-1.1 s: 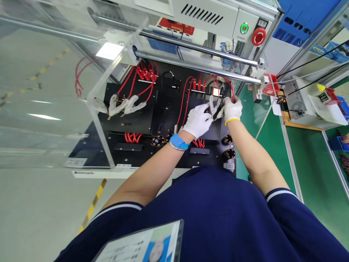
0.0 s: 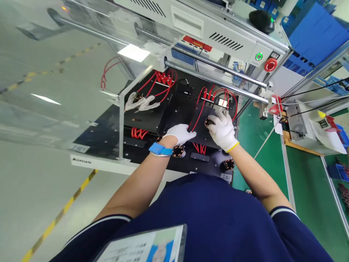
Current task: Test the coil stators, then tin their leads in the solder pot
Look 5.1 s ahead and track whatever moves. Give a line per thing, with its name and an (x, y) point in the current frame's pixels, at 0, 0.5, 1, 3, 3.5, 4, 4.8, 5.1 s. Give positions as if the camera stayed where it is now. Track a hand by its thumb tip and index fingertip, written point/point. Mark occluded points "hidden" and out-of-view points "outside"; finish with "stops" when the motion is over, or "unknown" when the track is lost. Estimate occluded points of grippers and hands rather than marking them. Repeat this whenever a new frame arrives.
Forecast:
clear acrylic sliding cover: (74, 91) (74, 91) (74, 91) (219, 138) (208, 112) stops
copper coil stator: (139, 98) (139, 98) (139, 98) (139, 98) (139, 98) (139, 98) (118, 99) (61, 107)
white test clip with red leads: (188, 132) (196, 125) (198, 124) (200, 129) stops
white test clip with red leads: (118, 101) (118, 101) (118, 101) (118, 101) (120, 104) (113, 104) (113, 113) (113, 113)
white test clip with red leads: (133, 103) (133, 103) (133, 103) (133, 103) (133, 103) (133, 103) (140, 109) (148, 106)
white test clip with red leads: (148, 104) (148, 104) (148, 104) (148, 104) (148, 104) (146, 113) (145, 109) (153, 107)
left hand: (196, 133)/(189, 132) (201, 115)/(199, 116) (199, 116)/(198, 116) (83, 123)/(99, 131) (111, 88)/(114, 92) (104, 93)/(105, 92) (140, 107)/(145, 105) (108, 115)/(112, 117)

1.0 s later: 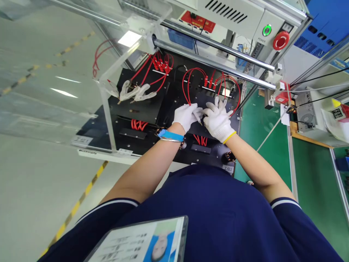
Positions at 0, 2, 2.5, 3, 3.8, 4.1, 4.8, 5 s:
clear acrylic sliding cover: (65, 76) (213, 132) (198, 100) stops
copper coil stator: (133, 88) (133, 88) (133, 88) (133, 88) (109, 88) (46, 96) outside outside
copper coil stator: (160, 135) (160, 135) (160, 135) (160, 135) (160, 135) (160, 135) (166, 137) (168, 138)
white test clip with red leads: (111, 89) (111, 89) (116, 93) (109, 94) (109, 103) stops
white test clip with red leads: (127, 92) (127, 92) (127, 92) (127, 92) (135, 98) (142, 95) stops
white test clip with red leads: (144, 93) (144, 93) (144, 93) (141, 103) (140, 99) (148, 96) stops
left hand: (198, 106)/(196, 106) (76, 113)/(94, 123) (101, 75)/(106, 80) (94, 81)/(96, 80) (135, 97)/(141, 94) (101, 105)/(107, 108) (156, 141)/(164, 142) (156, 143)/(165, 140)
right hand: (205, 117)/(202, 114) (252, 174)/(248, 167) unknown

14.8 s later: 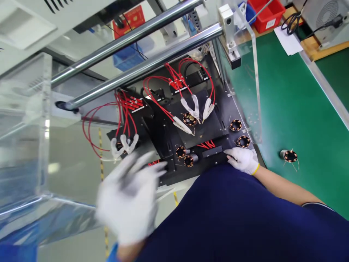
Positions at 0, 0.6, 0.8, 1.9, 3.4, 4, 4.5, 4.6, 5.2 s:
white test clip with red leads: (183, 126) (185, 130) (185, 130) (184, 129) (186, 130) (192, 128) stops
right hand: (228, 157)/(225, 152) (230, 156)/(227, 151) (230, 156)/(227, 151) (230, 156)/(226, 151) (230, 156)/(226, 151) (230, 155)/(226, 151) (230, 155)/(226, 150) (231, 155)/(226, 150) (221, 145)/(219, 137)

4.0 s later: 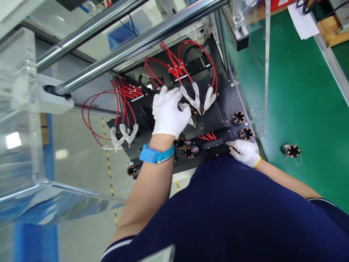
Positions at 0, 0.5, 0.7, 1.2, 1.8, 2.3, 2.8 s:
copper coil stator: (193, 111) (192, 109) (194, 109) (193, 107) (191, 106) (187, 109) (184, 113)
white test clip with red leads: (192, 98) (192, 98) (192, 98) (192, 98) (192, 98) (192, 98) (202, 98)
white test clip with red leads: (209, 99) (209, 99) (209, 99) (209, 99) (206, 72) (208, 75) (215, 95)
left hand: (186, 110)/(186, 94) (191, 107)/(186, 107) (190, 105)/(185, 107) (193, 105)/(187, 106) (193, 106)/(189, 104) (189, 105)/(189, 104) (193, 101)/(198, 100)
right hand: (230, 149)/(227, 144) (231, 148)/(227, 144) (231, 149)/(227, 143) (222, 138)/(220, 130) (193, 65)/(198, 62) (204, 68)/(210, 70) (212, 88)/(221, 80)

